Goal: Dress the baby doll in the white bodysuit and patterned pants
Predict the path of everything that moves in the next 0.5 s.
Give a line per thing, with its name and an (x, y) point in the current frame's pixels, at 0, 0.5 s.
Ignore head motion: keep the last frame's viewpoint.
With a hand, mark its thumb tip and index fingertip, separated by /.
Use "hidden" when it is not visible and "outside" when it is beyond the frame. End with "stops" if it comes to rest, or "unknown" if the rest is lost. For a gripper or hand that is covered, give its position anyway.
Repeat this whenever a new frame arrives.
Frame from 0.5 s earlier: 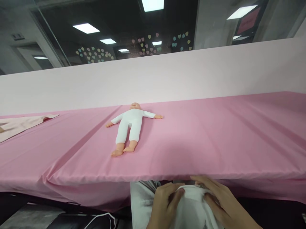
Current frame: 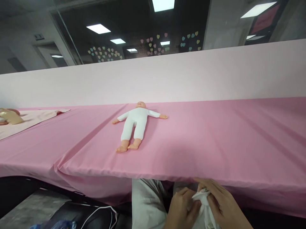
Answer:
white long-sleeved baby bodysuit top: (205, 209) (198, 198)
left hand: (199, 201)/(201, 200) (181, 189)/(182, 187)
right hand: (211, 194)/(194, 182) (213, 182)/(203, 173)

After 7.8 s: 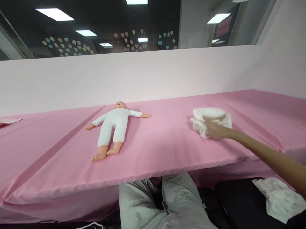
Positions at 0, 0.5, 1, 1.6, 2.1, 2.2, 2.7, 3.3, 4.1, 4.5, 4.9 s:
white long-sleeved baby bodysuit top: hidden hidden (150, 79) (118, 112) (140, 120) (152, 117) (155, 120) (153, 112) (168, 83) (164, 75) (163, 78)
patterned baby pants: (211, 121) (203, 127) (203, 132) stops
right hand: (208, 129)/(202, 123) (208, 120)/(204, 119) (164, 17)/(153, 6) (134, 119)/(137, 117) (158, 100)/(151, 100) (154, 96)/(146, 97) (154, 92)/(153, 92) (170, 96)/(166, 99) (167, 66)/(161, 75) (160, 47)/(159, 51) (170, 64)/(184, 62)

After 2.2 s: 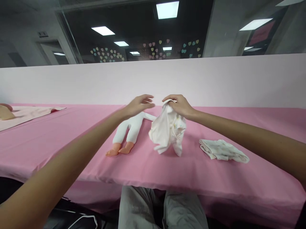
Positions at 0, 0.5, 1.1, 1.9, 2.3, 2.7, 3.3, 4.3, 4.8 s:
white long-sleeved baby bodysuit top: (168, 129) (171, 134) (170, 126) (190, 95) (187, 86) (185, 89) (162, 89) (168, 128) (164, 112)
left hand: (153, 106)/(153, 100) (167, 109)/(165, 107) (146, 103)/(148, 103) (174, 111)/(174, 109) (181, 105)/(174, 106) (158, 104)/(159, 105) (136, 83)/(126, 90) unknown
right hand: (171, 103)/(164, 103) (173, 100)/(171, 100) (188, 105)/(183, 108) (190, 75)/(182, 83) (185, 56)/(184, 60) (194, 73)/(209, 71) (211, 79)/(217, 83) (186, 120)/(186, 120) (156, 117)/(156, 118)

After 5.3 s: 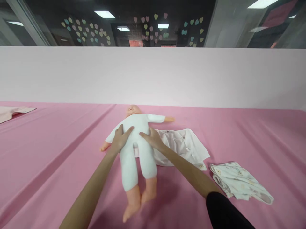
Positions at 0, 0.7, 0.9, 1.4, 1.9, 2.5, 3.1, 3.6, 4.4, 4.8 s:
baby doll with white cloth body: (135, 134) (172, 141) (170, 141) (169, 142) (171, 140) (169, 139) (170, 143) (171, 142) (171, 142) (167, 143)
white long-sleeved baby bodysuit top: (176, 148) (176, 148) (176, 148) (176, 148) (151, 148) (149, 147) (149, 149) (149, 146) (159, 135) (159, 136)
left hand: (132, 126)/(122, 124) (175, 146)/(165, 132) (172, 147)/(166, 134) (136, 123)/(136, 120) (149, 129)/(144, 125) (146, 127)/(148, 120) (154, 130)/(161, 125) (148, 128)/(147, 131) (173, 125)/(173, 125) (189, 129)/(194, 128)
right hand: (140, 133)/(143, 128) (180, 148)/(178, 143) (179, 150)/(180, 144) (147, 140)/(141, 137) (157, 123)/(161, 121) (148, 129)/(148, 125) (148, 142)/(145, 138) (180, 120)/(177, 123) (176, 127)/(176, 130) unknown

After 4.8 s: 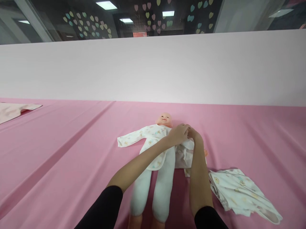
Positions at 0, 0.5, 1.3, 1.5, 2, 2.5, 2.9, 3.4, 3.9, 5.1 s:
baby doll with white cloth body: (159, 148) (159, 146) (156, 146) (153, 147) (154, 148) (154, 148) (154, 148) (154, 148) (154, 148) (157, 160)
white long-sleeved baby bodysuit top: (154, 137) (155, 138) (152, 137) (150, 138) (149, 140) (148, 149) (153, 147) (154, 152) (135, 145) (130, 173)
left hand: (186, 131)/(192, 129) (188, 144)/(191, 133) (181, 130)/(185, 120) (181, 132)/(185, 123) (179, 131)/(180, 126) unknown

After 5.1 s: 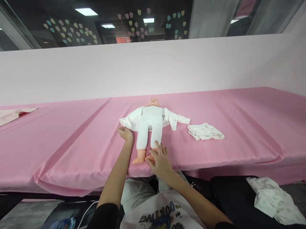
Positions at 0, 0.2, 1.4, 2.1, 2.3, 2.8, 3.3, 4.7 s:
left hand: (126, 128)/(126, 125) (134, 132)/(133, 129) (155, 152)/(151, 144) (155, 149)/(151, 144) (157, 149)/(153, 142) (153, 150)/(156, 145) (155, 156)/(163, 146) (156, 155)/(157, 146)
right hand: (148, 159)/(149, 153) (148, 162)/(150, 154) (173, 153)/(167, 149) (165, 153)/(161, 145) (162, 150)/(161, 144) (165, 146)/(165, 142) (166, 143)/(163, 141) (167, 141)/(165, 141)

